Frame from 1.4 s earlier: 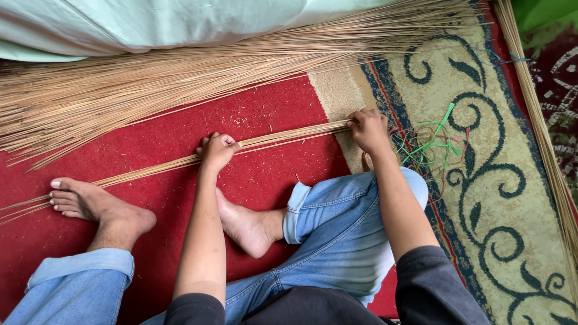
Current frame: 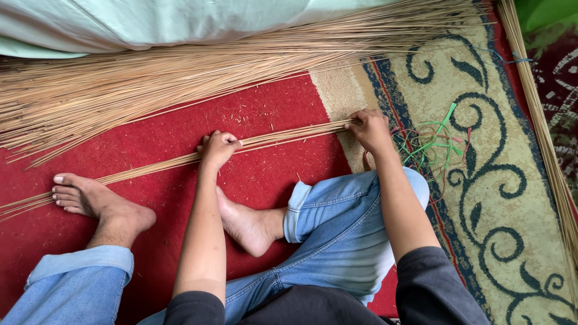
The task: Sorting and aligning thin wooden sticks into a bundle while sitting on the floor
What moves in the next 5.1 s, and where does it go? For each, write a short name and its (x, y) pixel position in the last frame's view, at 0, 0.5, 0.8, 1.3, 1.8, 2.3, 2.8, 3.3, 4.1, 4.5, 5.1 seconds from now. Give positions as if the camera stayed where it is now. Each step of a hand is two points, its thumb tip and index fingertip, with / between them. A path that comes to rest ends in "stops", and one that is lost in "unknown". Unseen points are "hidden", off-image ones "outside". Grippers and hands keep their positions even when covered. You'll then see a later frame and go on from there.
small bundle of thin wooden sticks: (199, 156) (201, 155) (203, 154) (203, 155) (202, 155) (203, 155) (201, 154) (189, 156) (177, 159) stops
single thin wooden stick: hidden hidden hidden hidden hidden hidden hidden hidden (192, 98) (196, 107) (211, 146)
left hand: (242, 144)/(238, 145) (247, 145)/(241, 143) (244, 141)/(242, 143) (244, 140)/(242, 141) (245, 139)/(243, 141) (245, 139)/(244, 142) (242, 140)/(243, 139) (217, 108)/(213, 96) (175, 115)/(169, 108) (169, 121)/(169, 119) (159, 156)/(163, 169)
right hand: (347, 128)/(350, 121) (344, 129)/(346, 123) (344, 128)/(346, 122) (343, 129)/(344, 123) (345, 127)/(346, 122) (343, 127)/(343, 123) (343, 123)/(343, 118) (337, 135)/(341, 123) (312, 146)/(314, 135) (311, 143)/(314, 134) (299, 134)/(290, 125)

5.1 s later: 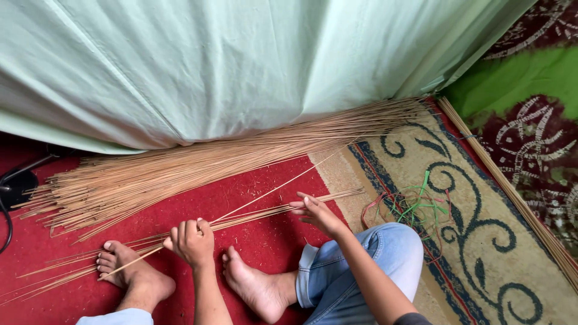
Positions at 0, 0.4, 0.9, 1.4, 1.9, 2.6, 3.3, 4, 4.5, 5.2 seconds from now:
single thin wooden stick: (237, 210) (254, 227) (317, 218) (392, 181) (443, 164) (177, 227) (201, 243) (216, 246) (285, 218) (293, 217)
left hand: (196, 219)/(198, 229) (203, 231)/(205, 240) (99, 249)/(97, 253) (243, 233)/(243, 247) (267, 240)/(267, 238) (251, 235)/(244, 221) (259, 226)/(242, 212) (255, 237)/(252, 240) (237, 237)/(237, 242) (248, 231)/(244, 235)
right hand: (304, 197)/(297, 193) (314, 200)/(310, 203) (349, 209)/(342, 210) (320, 211)/(315, 210) (300, 229)/(294, 228) (306, 225)/(303, 225) (330, 219)/(327, 216) (317, 226)/(322, 225) (335, 213)/(340, 215) (326, 218)/(326, 215)

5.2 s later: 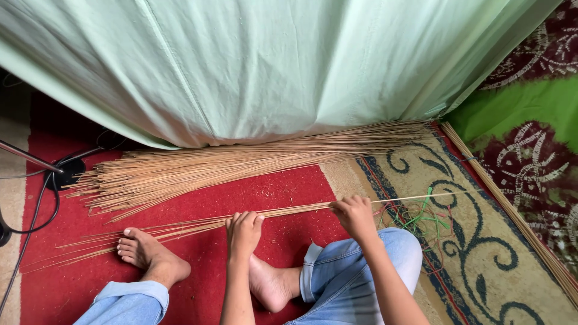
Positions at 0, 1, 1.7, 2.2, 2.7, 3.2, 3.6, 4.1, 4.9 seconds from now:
single thin wooden stick: (303, 209) (264, 217) (252, 218) (238, 222) (236, 221) (245, 216) (252, 213) (229, 219) hidden
left hand: (262, 217)/(259, 222) (258, 217)/(254, 222) (252, 218)/(250, 221) (266, 215)/(258, 221) (271, 214)/(265, 220) (245, 217)/(238, 221) (241, 214)/(235, 218) (248, 216)/(241, 221) (254, 221)/(250, 216)
right hand: (332, 211)/(332, 209) (330, 212)/(333, 211) (337, 212)/(339, 212) (335, 210)/(344, 213) (332, 209)/(333, 209) (346, 200)/(348, 200) (346, 198)/(351, 198) (331, 203)/(332, 203) (342, 209)/(343, 202)

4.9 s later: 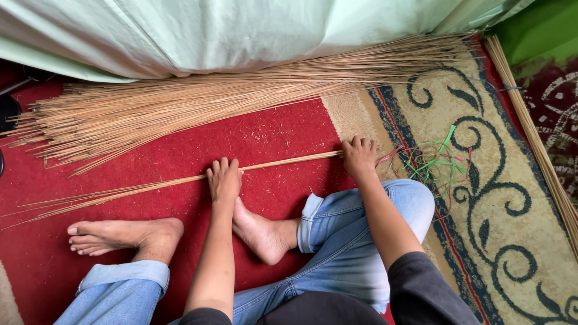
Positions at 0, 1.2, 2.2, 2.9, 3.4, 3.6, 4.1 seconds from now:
small bundle of thin wooden sticks: (208, 176) (223, 189) (211, 176) (227, 171) (231, 167) stops
left hand: (241, 173)/(236, 166) (245, 179)/(241, 182) (248, 168)/(244, 172) (269, 163)/(270, 167) (270, 161)/(267, 162) stops
right hand: (344, 156)/(347, 148) (420, 133)/(399, 121) (345, 162)/(348, 155) (354, 155)/(358, 149) stops

